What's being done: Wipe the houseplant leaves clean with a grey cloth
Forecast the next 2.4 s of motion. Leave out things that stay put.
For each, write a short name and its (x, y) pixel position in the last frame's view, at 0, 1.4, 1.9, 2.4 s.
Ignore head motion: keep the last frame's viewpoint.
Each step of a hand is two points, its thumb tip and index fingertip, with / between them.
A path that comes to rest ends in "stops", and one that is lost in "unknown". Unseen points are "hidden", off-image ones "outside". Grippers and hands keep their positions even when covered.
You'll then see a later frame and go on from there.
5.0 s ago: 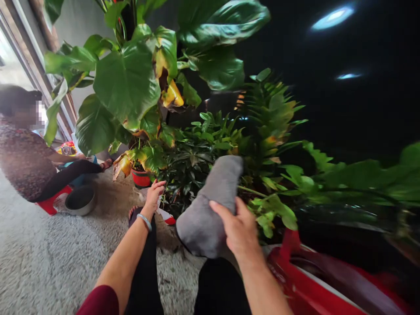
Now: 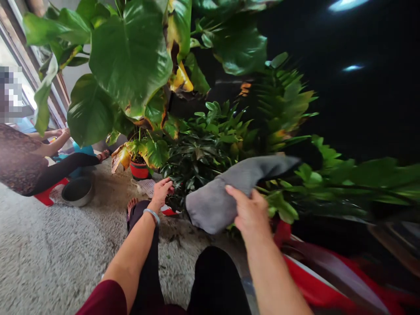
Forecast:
grey cloth: (226, 192) (190, 225) (191, 229) (183, 219)
right hand: (217, 191)/(223, 190) (179, 201)/(177, 189) (182, 205)/(181, 194) (172, 194)/(171, 185)

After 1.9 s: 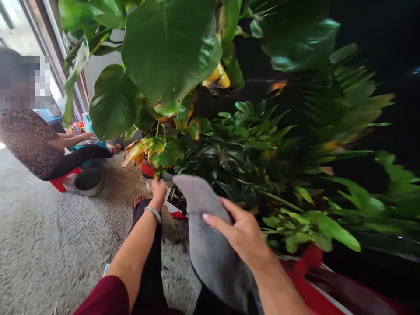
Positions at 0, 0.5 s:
grey cloth: (211, 241) (202, 228)
right hand: (203, 213)/(201, 201) (191, 199)/(190, 188)

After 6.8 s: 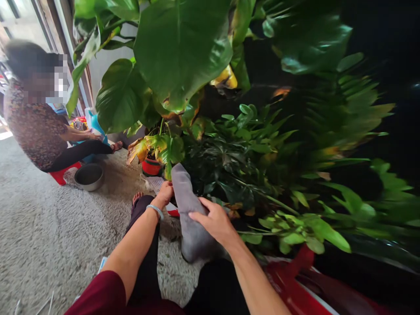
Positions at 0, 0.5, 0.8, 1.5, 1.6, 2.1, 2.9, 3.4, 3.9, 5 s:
grey cloth: (190, 217) (198, 219) (206, 258) (222, 262) (221, 265) (190, 274) (181, 187) (184, 200) (196, 234) (242, 205)
right hand: (192, 209)/(189, 200) (199, 210)/(198, 202) (206, 241)/(204, 229) (212, 259)/(219, 231) (212, 261)/(218, 233) (232, 206)/(233, 197) (234, 211)/(232, 208) (236, 210)/(235, 206) (233, 209)/(232, 206) (231, 217)/(232, 215)

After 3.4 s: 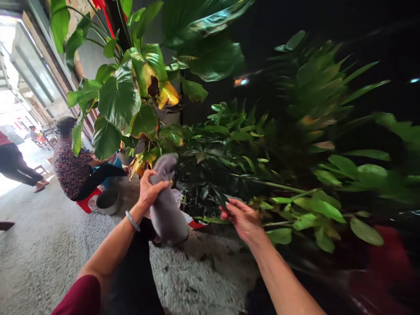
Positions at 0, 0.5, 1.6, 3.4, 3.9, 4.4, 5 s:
grey cloth: (167, 201) (177, 229) (207, 195) (205, 286) (177, 202) (186, 218) (206, 204)
left hand: (168, 184)/(159, 179) (189, 212)/(178, 199) (225, 192)/(230, 171) (222, 295)/(224, 257) (186, 185)/(181, 167) (199, 205)/(196, 186) (222, 210)/(232, 191)
right hand: (221, 204)/(225, 202) (222, 205)/(226, 203) (227, 214)/(231, 213) (229, 220)/(232, 215) (226, 212)/(230, 210) (228, 211)/(234, 210) (225, 214)/(232, 213)

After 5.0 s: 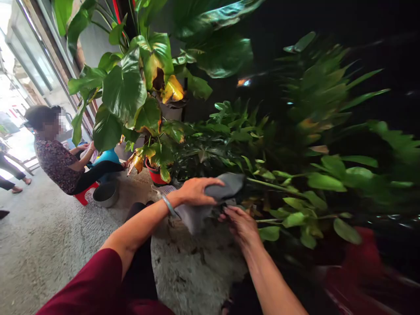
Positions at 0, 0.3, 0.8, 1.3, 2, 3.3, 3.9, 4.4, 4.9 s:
grey cloth: (203, 199) (168, 196) (156, 187) (165, 184) (175, 197) (195, 200) (171, 196) (159, 180) (164, 184)
left hand: (218, 205)/(230, 188) (183, 189)/(188, 172) (165, 173)/(166, 158) (169, 176)/(163, 161) (183, 192)/(180, 175) (196, 202)/(211, 189) (178, 191)/(183, 176) (163, 166)/(163, 151) (166, 175)/(163, 160)
right hand: (220, 209)/(227, 209) (219, 207)/(224, 206) (218, 208)/(221, 206) stops

